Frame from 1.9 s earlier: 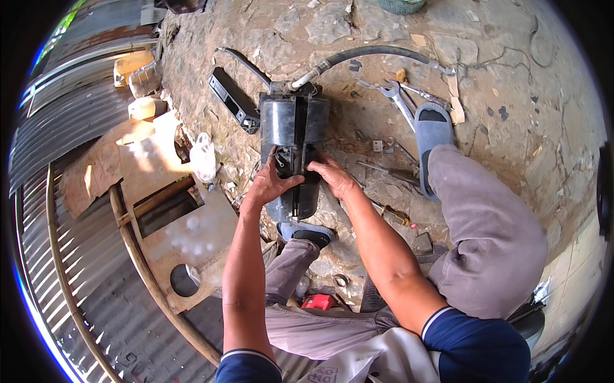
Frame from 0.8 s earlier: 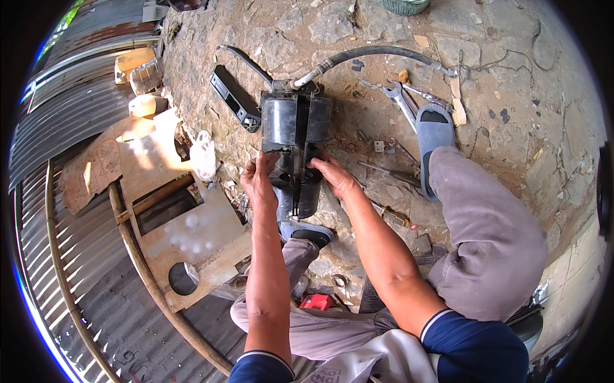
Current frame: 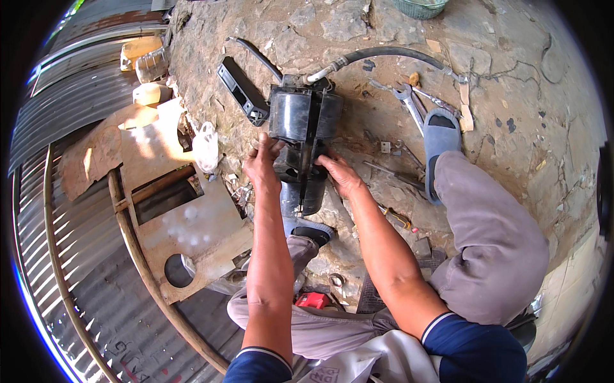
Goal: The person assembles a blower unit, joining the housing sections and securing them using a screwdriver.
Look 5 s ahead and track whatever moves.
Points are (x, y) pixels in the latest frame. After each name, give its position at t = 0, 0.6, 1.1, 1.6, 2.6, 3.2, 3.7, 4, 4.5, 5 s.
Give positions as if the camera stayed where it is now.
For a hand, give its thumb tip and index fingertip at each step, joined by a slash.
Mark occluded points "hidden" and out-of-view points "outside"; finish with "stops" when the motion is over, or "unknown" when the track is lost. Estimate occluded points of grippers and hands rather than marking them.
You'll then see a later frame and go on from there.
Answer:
left hand: (263, 135)/(270, 140) (291, 142)/(288, 151) (287, 140)/(289, 146) (280, 139)/(283, 142) (307, 169)/(286, 148) (304, 172)/(290, 151) (298, 169)/(286, 144) (293, 169)/(279, 150) (281, 169)/(273, 148) (279, 168)/(268, 146)
right hand: (317, 157)/(315, 149) (317, 157)/(315, 149) (317, 158)/(315, 149) (316, 157)/(314, 148) (319, 158)/(316, 152) (318, 157)/(314, 154) (306, 164)/(310, 144) (293, 164)/(317, 144) (285, 165)/(314, 142) (294, 159)/(320, 140)

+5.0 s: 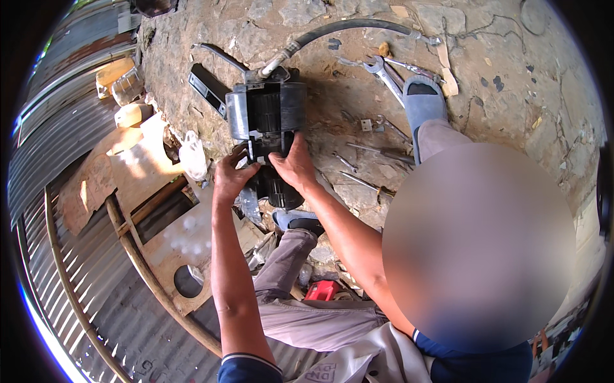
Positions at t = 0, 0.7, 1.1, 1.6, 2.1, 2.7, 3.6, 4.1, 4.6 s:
left hand: (257, 165)/(244, 145) (271, 164)/(256, 143) (273, 162)/(260, 141) (256, 139)/(258, 145) (299, 201)/(299, 197) (291, 189)/(283, 185) (284, 182)/(283, 182) (285, 182)/(281, 178) (282, 186)/(280, 176)
right hand: (272, 154)/(295, 129) (274, 145)/(296, 131) (277, 144)/(295, 132) (279, 152)/(295, 129) (287, 147)/(290, 130) (295, 135)/(295, 131) stops

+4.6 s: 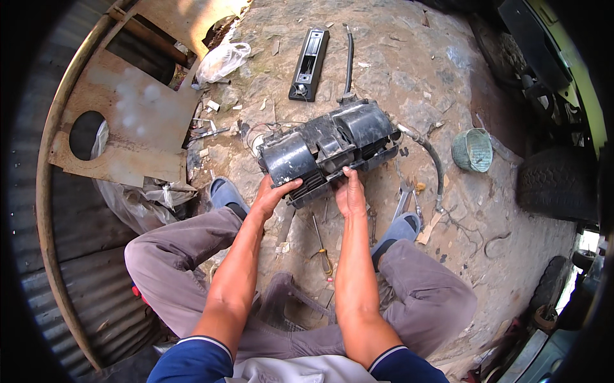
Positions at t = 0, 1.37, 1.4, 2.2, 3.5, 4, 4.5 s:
left hand: (300, 182)/(296, 171) (294, 199)/(282, 200) (300, 205)/(289, 207) (341, 150)/(333, 143) (330, 135)/(321, 136) (332, 138)/(322, 138) (337, 158)/(330, 153)
right hand: (346, 168)/(340, 164) (344, 167)/(337, 164) (343, 166)/(336, 163) (342, 166)/(332, 162) (348, 157)/(338, 162) (351, 155)/(343, 157) (343, 154)/(344, 159)

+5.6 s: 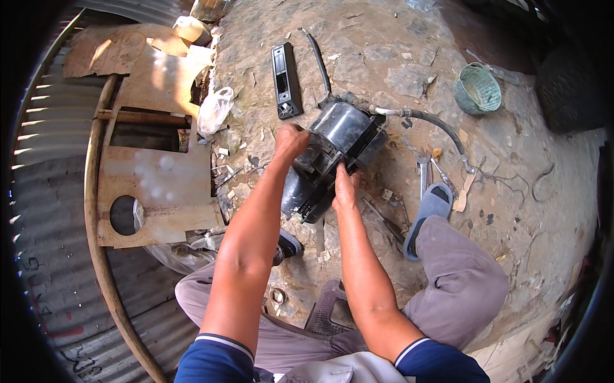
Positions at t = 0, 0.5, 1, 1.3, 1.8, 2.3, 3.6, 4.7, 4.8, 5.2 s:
left hand: (306, 132)/(300, 135) (286, 125)/(280, 128) (286, 128)/(280, 131) (285, 156)/(278, 152) (280, 190)/(301, 192) (287, 183)/(308, 185) (276, 193)/(309, 201) (273, 184)/(310, 182) (277, 182)/(310, 181) (285, 183)/(310, 183)
right hand: (339, 158)/(345, 159) (332, 165)/(337, 156) (321, 163)/(349, 159) (322, 162)/(350, 157) (326, 161)/(344, 153) (329, 156)/(344, 150) (330, 150)/(336, 149) (332, 154)/(338, 153) stops

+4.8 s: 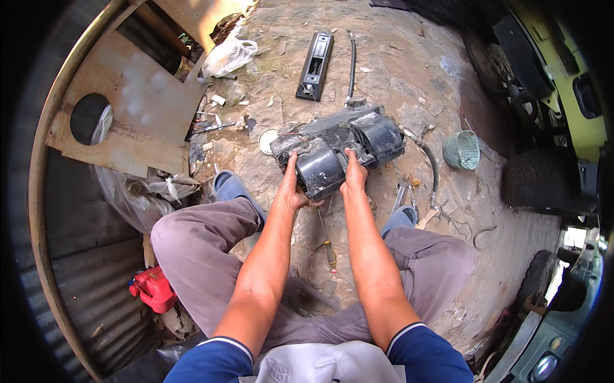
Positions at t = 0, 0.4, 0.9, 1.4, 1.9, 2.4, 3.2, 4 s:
left hand: (293, 149)/(316, 162) (298, 155)/(314, 164) (296, 155)/(313, 166) (297, 157)/(315, 168) (294, 153)/(312, 164) (290, 151)/(307, 163) (290, 150)/(309, 162) (289, 151)/(298, 169)
right hand: (347, 148)/(347, 149) (350, 150)/(348, 151) (349, 148)/(348, 151) (353, 151)/(353, 153) (349, 147)/(348, 151) (346, 146)/(344, 148) (373, 168)/(357, 171) (356, 160)/(348, 155)

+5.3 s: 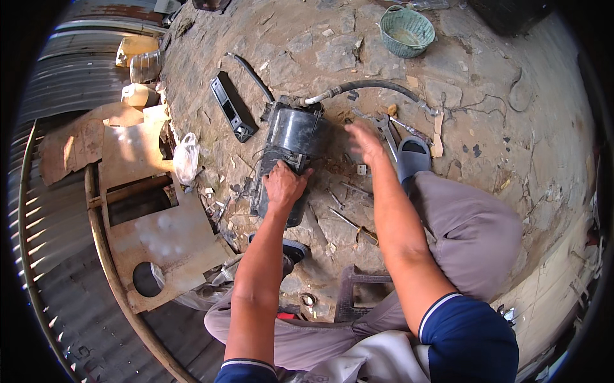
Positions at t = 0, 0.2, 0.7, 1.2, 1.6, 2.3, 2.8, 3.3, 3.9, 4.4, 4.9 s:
black blower unit with attached hose: (290, 157) (288, 158) (289, 158) (287, 158) (287, 153) (252, 149) (256, 149) (258, 150) (255, 149) (261, 157) (313, 157)
left hand: (312, 170)/(284, 167) (312, 170)/(284, 167) (312, 171)/(286, 167) (314, 171)/(287, 166) (295, 165)/(267, 159) (247, 154)/(244, 153) (254, 159)/(251, 149) (258, 157)/(251, 150) (260, 157)/(257, 146) (264, 171)/(264, 156) (315, 164)/(310, 155)
right hand: (344, 128)/(349, 124) (329, 109)/(339, 103) (317, 105)/(332, 112) (315, 126)/(316, 123) (323, 143)/(318, 149) (275, 153)/(281, 152) (284, 140)/(287, 139) (271, 88)/(283, 80) (252, 84)/(261, 73) (267, 94)/(286, 87) (343, 91)/(357, 87)

